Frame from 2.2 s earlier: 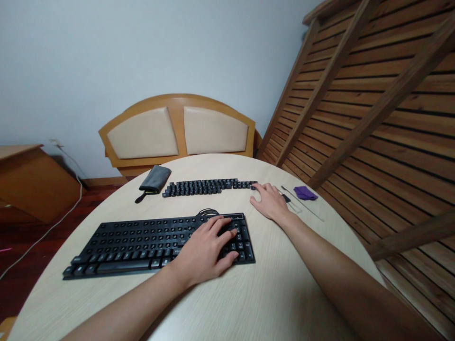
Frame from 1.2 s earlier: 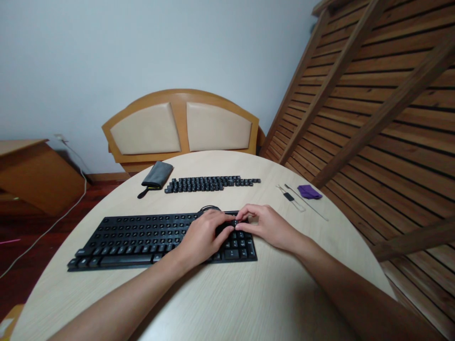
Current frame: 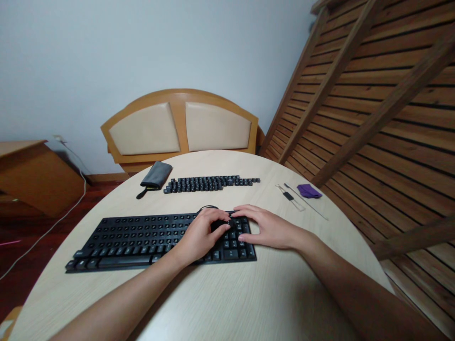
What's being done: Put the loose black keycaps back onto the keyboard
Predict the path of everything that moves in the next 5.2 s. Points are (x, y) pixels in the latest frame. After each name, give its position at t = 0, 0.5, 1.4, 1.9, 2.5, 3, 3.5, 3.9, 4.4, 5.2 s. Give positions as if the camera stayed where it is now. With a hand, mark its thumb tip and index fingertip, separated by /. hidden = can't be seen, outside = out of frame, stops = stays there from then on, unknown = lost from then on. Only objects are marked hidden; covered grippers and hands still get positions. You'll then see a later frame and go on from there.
black keyboard: (165, 241) (165, 241) (165, 241) (165, 241) (165, 241) (165, 241) (165, 241) (165, 241) (164, 240) (179, 241)
left hand: (228, 226)/(232, 222) (229, 228)/(232, 226) (229, 230)/(234, 227) (229, 230)/(234, 231) (227, 230)/(230, 231) (229, 230)/(231, 234) (228, 230)/(230, 233) (224, 226)/(228, 226) (223, 236)/(228, 222) (229, 238)/(238, 228)
right hand: (240, 239)/(231, 217) (240, 239)/(231, 222) (240, 239)/(233, 225) (240, 239)/(233, 226) (235, 227)/(233, 228) (235, 228)/(233, 229) (234, 229)/(232, 228) (238, 220)/(235, 219) (252, 201)/(252, 189) (254, 192)/(251, 187)

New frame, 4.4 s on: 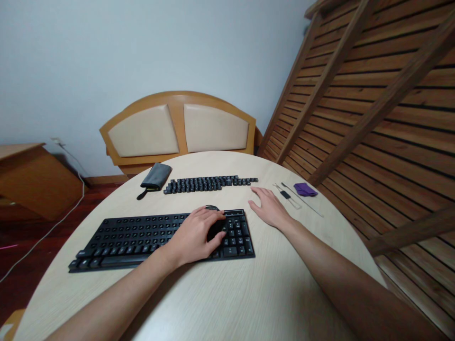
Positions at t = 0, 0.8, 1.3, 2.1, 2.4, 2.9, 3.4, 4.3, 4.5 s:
black keyboard: (166, 239) (180, 239) stops
black keycap: (249, 183) (253, 188) (253, 197) (227, 223) hidden hidden hidden hidden hidden
left hand: (223, 234)/(227, 221) (228, 236)/(236, 226) (226, 231)/(232, 223) (222, 223)/(227, 219) (226, 230)/(234, 224) (228, 231)/(236, 229) (227, 233)/(238, 230) (231, 238)/(240, 236) (231, 238)/(238, 236)
right hand: (250, 200)/(250, 188) (252, 192)/(250, 187) (253, 200)/(251, 198) (237, 231)/(236, 229) (236, 231)/(236, 228) (236, 232)/(234, 228) (240, 222)/(236, 217) (238, 224)/(240, 229) (238, 224)/(239, 229)

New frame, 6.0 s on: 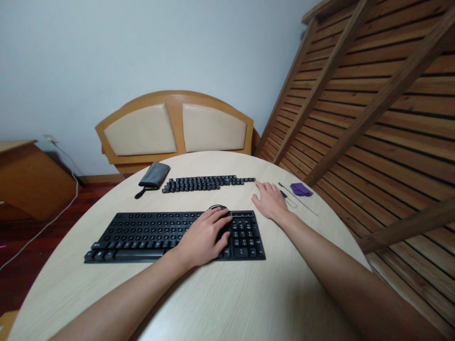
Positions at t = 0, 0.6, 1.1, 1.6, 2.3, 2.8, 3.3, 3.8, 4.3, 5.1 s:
black keyboard: (176, 236) (177, 235) (175, 237) (163, 243) stops
black keycap: (254, 179) (256, 191) (255, 201) (242, 218) (238, 225) (239, 225) (238, 225) hidden hidden hidden
left hand: (228, 233)/(233, 219) (227, 232)/(233, 219) (225, 230)/(231, 219) (227, 223)/(226, 223) (231, 228)/(238, 225) (230, 228)/(238, 226) (229, 229)/(237, 226) (230, 232)/(238, 230) (232, 234)/(239, 233) (233, 234)/(238, 234)
right hand: (255, 194)/(256, 182) (257, 194)/(258, 189) (254, 205)/(252, 201) (241, 223)/(236, 218) (237, 230)/(238, 226) (238, 229)/(237, 227) (236, 229)/(238, 228) (239, 221)/(236, 223) stops

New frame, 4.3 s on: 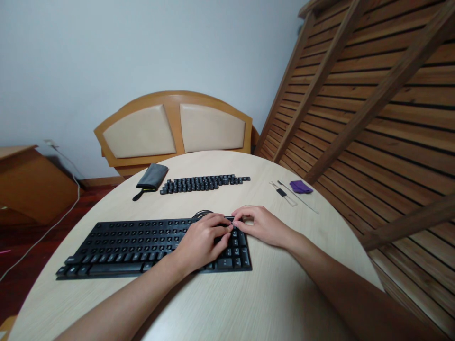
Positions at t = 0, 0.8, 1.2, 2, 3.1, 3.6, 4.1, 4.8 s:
black keycap: (248, 178) (248, 178) (248, 178) (248, 178) (255, 197) (227, 218) (222, 224) hidden
left hand: (229, 234)/(237, 233) (231, 234)/(236, 234) (231, 234)/(232, 235) (229, 233)/(236, 232) (228, 234)/(234, 231) (218, 227)/(226, 223) (216, 225)/(224, 223) (219, 227)/(224, 228)
right hand: (235, 223)/(233, 227) (235, 222)/(232, 225) (236, 223)/(233, 226) (252, 199)/(250, 188) (256, 202)/(254, 199) (233, 222)/(228, 218) (228, 228)/(225, 226) (227, 230)/(224, 226)

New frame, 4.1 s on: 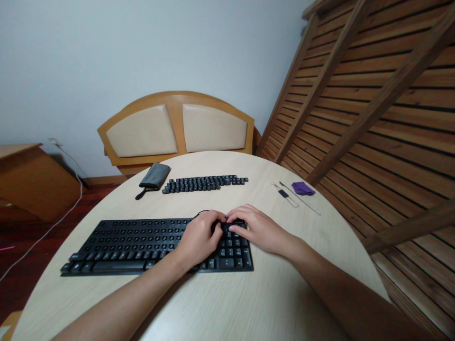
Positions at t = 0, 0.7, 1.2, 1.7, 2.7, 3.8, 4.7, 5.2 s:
black keyboard: (161, 244) (161, 244) (161, 244) (161, 244) (161, 244) (180, 241) stops
black keycap: (246, 179) (246, 179) (246, 179) (246, 179) (246, 179) (246, 179) (255, 197) (237, 216)
left hand: (218, 225)/(226, 224) (221, 227)/(226, 228) (221, 228)/(225, 228) (225, 230)/(227, 228) (226, 228)/(226, 233) (232, 241)/(233, 218) stops
right hand: (230, 229)/(227, 226) (229, 230)/(225, 226) (229, 229)/(225, 226) (231, 221)/(227, 219) (230, 224)/(226, 219) (253, 192)/(251, 182) (256, 201)/(256, 198) (241, 219)/(235, 215)

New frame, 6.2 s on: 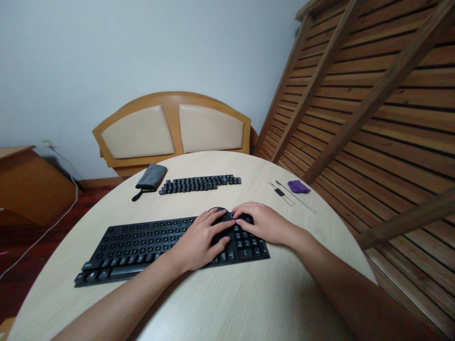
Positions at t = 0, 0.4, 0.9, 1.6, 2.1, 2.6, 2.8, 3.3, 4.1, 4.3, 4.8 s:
black keyboard: (178, 242) (178, 242) (178, 242) (183, 241) stops
black keycap: (239, 182) (239, 182) (239, 182) (239, 182) (239, 182) (241, 183) (246, 191) (232, 217) (230, 220) stops
left hand: (228, 239)/(237, 222) (228, 239)/(235, 224) (228, 240)/(235, 225) (229, 238)/(232, 220) (229, 239)/(229, 221) (227, 237)/(227, 213) (228, 237)/(228, 214) (226, 236)/(229, 216) (226, 236)/(229, 218) stops
right hand: (238, 221)/(233, 220) (238, 221)/(234, 221) (236, 221)/(234, 224) (243, 221)/(242, 223) (247, 194)/(245, 186) (243, 187)/(241, 184) (248, 193)/(247, 192) (237, 224)/(234, 222) (236, 228)/(235, 227) stops

